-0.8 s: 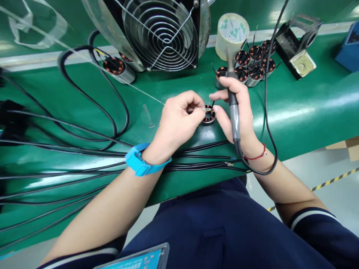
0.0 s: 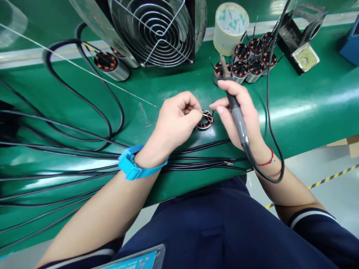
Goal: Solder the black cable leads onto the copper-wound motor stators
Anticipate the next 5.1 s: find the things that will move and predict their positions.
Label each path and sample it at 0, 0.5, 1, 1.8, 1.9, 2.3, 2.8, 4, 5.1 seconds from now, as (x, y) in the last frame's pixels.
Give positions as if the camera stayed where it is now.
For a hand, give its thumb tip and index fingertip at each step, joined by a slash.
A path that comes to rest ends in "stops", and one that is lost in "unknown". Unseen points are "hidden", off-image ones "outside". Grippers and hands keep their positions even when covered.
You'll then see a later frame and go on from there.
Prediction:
soldering iron: (236, 114) (260, 150) (258, 150) (244, 120) (237, 110) (230, 113) (225, 119) (223, 117) (222, 119)
copper-wound motor stator: (205, 120) (205, 120) (205, 119) (205, 120) (206, 120) (205, 120) (204, 124) (204, 129) (205, 127)
black cable with coloured leads: (84, 132) (94, 133) (99, 132) (93, 132) (91, 132) (85, 130) (65, 128) (64, 125) (68, 126)
thin silver solder wire: (81, 68) (95, 74) (104, 77) (97, 73) (92, 70) (83, 64) (49, 53) (53, 38) (60, 43)
left hand: (198, 115)/(198, 115) (198, 113)/(196, 116) (196, 115)/(196, 116) (196, 113)/(197, 115) (196, 114)/(198, 115) (197, 114)/(198, 115) (199, 116)/(196, 118) (199, 125)/(198, 129) (195, 120)/(194, 125)
right hand: (217, 109)/(215, 87) (237, 139)/(231, 131) (236, 139)/(227, 131) (223, 114)/(215, 103) (220, 114)/(213, 97) (213, 117)/(210, 97) (207, 125)/(201, 107) (207, 125)/(197, 99) (205, 123)/(197, 96)

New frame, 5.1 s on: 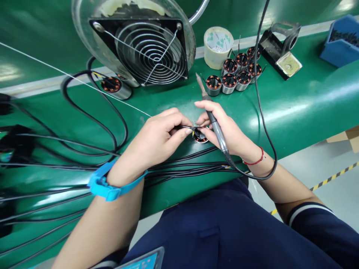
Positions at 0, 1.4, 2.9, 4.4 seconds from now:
soldering iron: (215, 126) (220, 123) (217, 125) (233, 129)
copper-wound motor stator: (200, 134) (199, 127) (198, 126) (123, 95)
black cable with coloured leads: (81, 144) (80, 144) (83, 144) (115, 156)
thin silver solder wire: (76, 79) (24, 78) (46, 87) hidden
left hand: (190, 129)/(191, 134) (182, 121)/(182, 128) (185, 120)/(184, 128) (31, 56)/(70, 75)
right hand: (201, 131)/(191, 108) (200, 125)/(199, 105) (198, 127)/(196, 102) (216, 123)/(211, 108)

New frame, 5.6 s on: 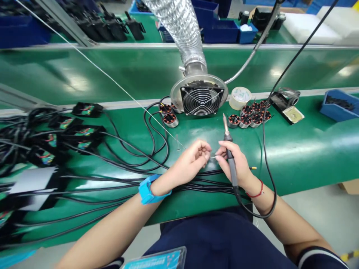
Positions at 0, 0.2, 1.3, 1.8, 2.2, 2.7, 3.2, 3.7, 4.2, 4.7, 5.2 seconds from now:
soldering iron: (231, 158) (232, 156) (240, 151) (235, 150) (234, 144) (237, 148) (228, 149) (225, 146) (255, 138) (273, 137) (258, 141)
copper-wound motor stator: (234, 120) (234, 120) (209, 147) (208, 146) (209, 145) (209, 148) (209, 146) (214, 145) stops
black cable with coloured leads: hidden hidden hidden hidden hidden hidden hidden hidden (143, 179) (141, 180) (151, 171)
thin silver solder wire: (107, 75) (107, 75) (107, 75) (107, 75) (107, 75) (107, 75) (107, 75) (107, 75) (107, 75) (107, 75) (100, 117)
left hand: (209, 154)/(207, 152) (204, 155)/(207, 158) (201, 143)/(199, 142) (197, 146)/(196, 152) (198, 147)/(198, 152) (198, 147)/(197, 152) (196, 146)/(196, 151) (198, 139)/(197, 143) (207, 170)/(206, 169) (203, 163)/(208, 164) (180, 165)/(178, 167)
right hand: (217, 157)/(216, 144) (222, 150)/(219, 140) (228, 148)/(229, 138) (215, 143)/(219, 132) (217, 139)/(223, 125) (214, 137)/(217, 127) (209, 151)/(219, 131) (212, 151)/(215, 131) (237, 138)/(249, 118) (259, 132)/(271, 119) (239, 140)/(249, 126)

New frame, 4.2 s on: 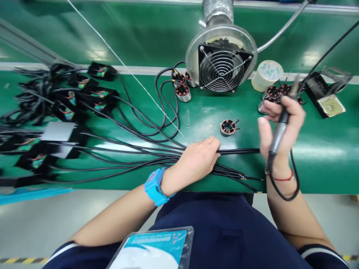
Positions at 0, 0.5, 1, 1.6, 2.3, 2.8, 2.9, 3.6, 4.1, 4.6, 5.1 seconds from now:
soldering iron: (282, 126) (310, 126) (284, 130) (282, 138) (281, 135) (286, 147) (274, 147) (242, 139) (259, 159) (254, 159) (251, 158)
black cable with coloured leads: (151, 149) (149, 149) (159, 141) (163, 145) (173, 147) (161, 131) (159, 132) (149, 128) stops
thin silver solder wire: (125, 67) (125, 67) (108, 73) (117, 87) (146, 48) (133, 31) (131, 50) (149, 78) (155, 90) (158, 93) (158, 93)
left hand: (215, 153)/(214, 152) (213, 144)/(217, 147) (188, 143)/(186, 144) (202, 147)/(197, 144) (252, 127)/(245, 117) (248, 139)/(236, 151) (240, 139)/(230, 148) (216, 130)/(214, 135) (213, 126)/(212, 131) stops
right hand: (257, 122)/(279, 99) (290, 118)/(315, 101) (260, 125)/(278, 109) (254, 131)/(264, 108) (252, 128)/(268, 108) (250, 141)/(273, 125) (242, 142)/(263, 127) (227, 131)/(234, 116) (240, 149)/(239, 138) (236, 150)/(232, 140) (235, 152)/(233, 138)

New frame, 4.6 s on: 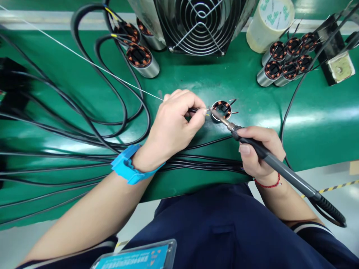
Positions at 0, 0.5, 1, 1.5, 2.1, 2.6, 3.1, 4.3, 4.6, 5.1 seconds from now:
soldering iron: (272, 160) (268, 160) (266, 151) (239, 123) (237, 117) (239, 118) (243, 117) (294, 172) (290, 170) (286, 167)
black cable with coloured leads: (95, 133) (96, 135) (94, 136) (91, 134) (87, 130) (87, 132) (86, 132) (112, 131) (120, 132) (123, 131)
thin silver solder wire: (87, 60) (88, 61) (85, 60) (62, 40) (68, 38) (70, 26) (73, 46) (122, 66) (131, 73) (136, 75)
left hand: (199, 111)/(201, 117) (200, 109)/(201, 115) (199, 109)/(201, 115) (202, 109)/(202, 115) (201, 105)/(201, 110) (208, 113)/(212, 120) (204, 110)/(208, 117) (216, 115)/(222, 122) (216, 114)/(221, 120) (219, 113)/(222, 120)
right hand: (241, 146)/(235, 135) (240, 150)/(238, 132) (240, 142)/(245, 119) (217, 116)/(212, 90) (218, 115)/(216, 89) (218, 117)/(223, 93) (221, 116)/(227, 88) (261, 157)/(262, 148) (257, 156)/(257, 148) (257, 155)/(260, 144)

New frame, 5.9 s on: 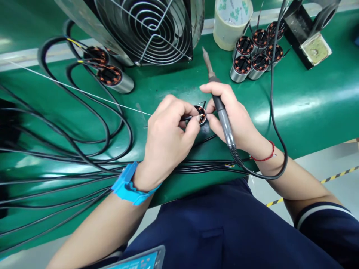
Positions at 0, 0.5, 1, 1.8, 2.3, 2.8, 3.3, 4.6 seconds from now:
soldering iron: (222, 114) (227, 117) (230, 114) (236, 114) (230, 114) (231, 116) (235, 109) (269, 154)
copper-wound motor stator: (199, 115) (200, 118) (202, 118) (203, 121) stops
black cable with coloured leads: (77, 152) (70, 151) (67, 153) (66, 152) (65, 151) (65, 154) (68, 153) (79, 155)
thin silver solder wire: (79, 90) (66, 82) (55, 65) (51, 66) (53, 72) (51, 72) (52, 63) (85, 78)
left hand: (193, 116)/(196, 121) (191, 110)/(192, 113) (193, 113)/(197, 120) (194, 111)/(195, 120) (195, 114)/(195, 120) (201, 119)/(202, 125) (198, 115)/(197, 120) (195, 112)/(196, 118)
right hand: (210, 115)/(197, 91) (208, 116)/(197, 90) (212, 114)/(205, 83) (210, 114)/(207, 84) (205, 117)/(204, 85) (205, 118)/(201, 84) (215, 111)/(213, 78) (239, 140)/(230, 132)

